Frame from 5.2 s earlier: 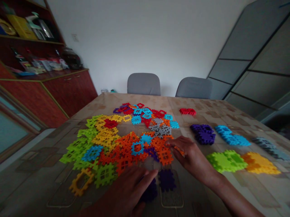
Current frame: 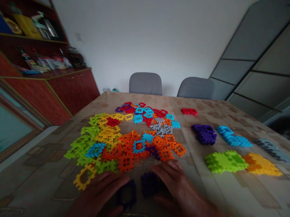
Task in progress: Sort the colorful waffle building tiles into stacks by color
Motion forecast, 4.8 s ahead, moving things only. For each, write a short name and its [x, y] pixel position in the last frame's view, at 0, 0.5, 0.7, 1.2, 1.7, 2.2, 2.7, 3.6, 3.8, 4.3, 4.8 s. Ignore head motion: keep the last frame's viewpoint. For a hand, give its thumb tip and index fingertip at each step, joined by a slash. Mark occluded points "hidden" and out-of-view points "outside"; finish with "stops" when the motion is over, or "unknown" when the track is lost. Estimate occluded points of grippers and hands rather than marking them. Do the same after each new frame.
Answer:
stack of purple window tiles: [149, 184] [151, 184] [152, 183] [151, 170] [108, 141] [95, 150] [96, 152] [181, 120] [192, 120] [199, 126] [198, 127]
purple open-frame tile: [126, 194] hidden hidden hidden [126, 196] [122, 198] [122, 197] [211, 120] [213, 123] [210, 127] [209, 127]
left hand: [119, 202]/[126, 181] [140, 195]/[153, 169] [139, 193]/[154, 169] [141, 178]/[154, 156] [107, 143]/[110, 131] [93, 153]/[97, 140] [93, 153]/[97, 139] [182, 125]/[185, 114] [195, 121]/[194, 117] [202, 126]/[201, 121] [195, 125]/[193, 122]
right hand: [156, 192]/[150, 176] [172, 179]/[166, 178] [173, 181]/[167, 181] [166, 190]/[166, 199] [167, 186]/[168, 196] outside/[121, 182] [120, 216]/[117, 173] [210, 124]/[204, 110] [212, 127]/[206, 113] [211, 133]/[201, 115] [215, 127]/[206, 117]

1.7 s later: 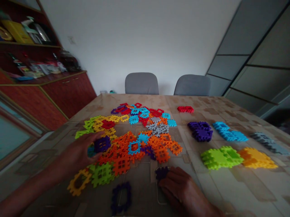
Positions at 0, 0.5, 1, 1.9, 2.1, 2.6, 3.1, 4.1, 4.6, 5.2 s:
stack of purple window tiles: [102, 144] [90, 154] [90, 155] [177, 119] [188, 118] [195, 123] stops
purple open-frame tile: [121, 198] [117, 200] [117, 200] [207, 116] [209, 119] [206, 124] stops
left hand: [101, 146]/[105, 134] [88, 157]/[91, 143] [87, 157]/[91, 143] [177, 123]/[180, 112] [191, 119]/[190, 114] [198, 123]/[198, 118] [191, 122]/[189, 119] [193, 124]/[191, 121] [181, 125]/[180, 123] [169, 125]/[171, 123]
right hand: [163, 186]/[164, 196] outside/[116, 184] outside/[113, 175] [206, 120]/[199, 106] [208, 124]/[201, 110] [208, 129]/[197, 112] [211, 123]/[202, 114] [204, 122]/[204, 120] [206, 117]/[205, 116] [183, 107]/[183, 104]

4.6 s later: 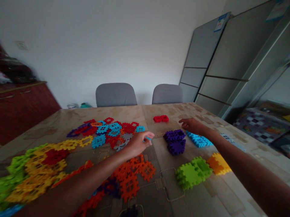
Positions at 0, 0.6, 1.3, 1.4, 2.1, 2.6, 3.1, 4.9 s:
left hand: [155, 140]/[155, 137] [138, 145]/[142, 141] [134, 146]/[138, 143] [135, 146]/[139, 143] [135, 150]/[139, 147] [134, 152]/[138, 149] [132, 154]/[136, 150] [129, 155]/[134, 152]
right hand: [179, 126]/[178, 125] [158, 117]/[159, 114] [156, 120]/[157, 117] [157, 120]/[158, 117] [160, 121]/[160, 118] [158, 124]/[157, 121] [164, 123]/[164, 121] [160, 122]/[160, 120]

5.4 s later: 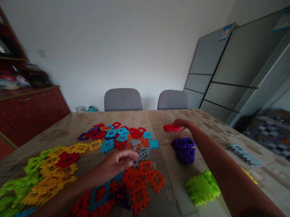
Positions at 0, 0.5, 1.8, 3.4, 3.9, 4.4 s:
red waffle tile: [169, 128] [169, 128] [169, 121] [168, 127] stops
left hand: [133, 161]/[138, 159] [132, 162]/[136, 161] [133, 162]/[136, 159] [132, 163]/[135, 161] [113, 160]/[117, 156] [107, 163]/[112, 160]

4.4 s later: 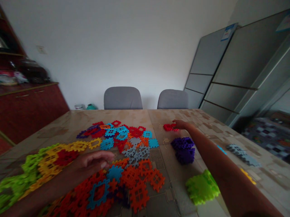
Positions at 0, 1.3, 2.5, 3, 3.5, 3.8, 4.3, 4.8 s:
light blue open-frame tile: [98, 193] [98, 193] [98, 193] [98, 193] [98, 193] [101, 195] [94, 195] outside
left hand: [107, 162]/[112, 158] [51, 186]/[63, 174] unknown

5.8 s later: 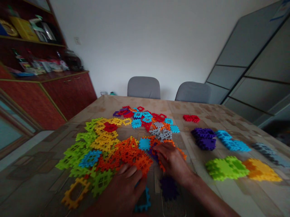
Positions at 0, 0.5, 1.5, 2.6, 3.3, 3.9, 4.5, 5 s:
light blue solid tile: [145, 144] [145, 144] [145, 144] [145, 144] [145, 144] [142, 154] stops
purple triangular tile: [153, 153] [153, 153] [153, 153] [153, 153] [153, 153] [157, 173] [158, 168] [161, 166]
left hand: outside/[147, 183] [128, 152]/[132, 147] unknown
right hand: [158, 152]/[152, 153] [164, 153]/[156, 145] [155, 119]/[156, 117] [159, 142]/[157, 135] [171, 152]/[166, 146] [161, 182]/[152, 160] [162, 177]/[155, 163] [166, 173]/[158, 161]

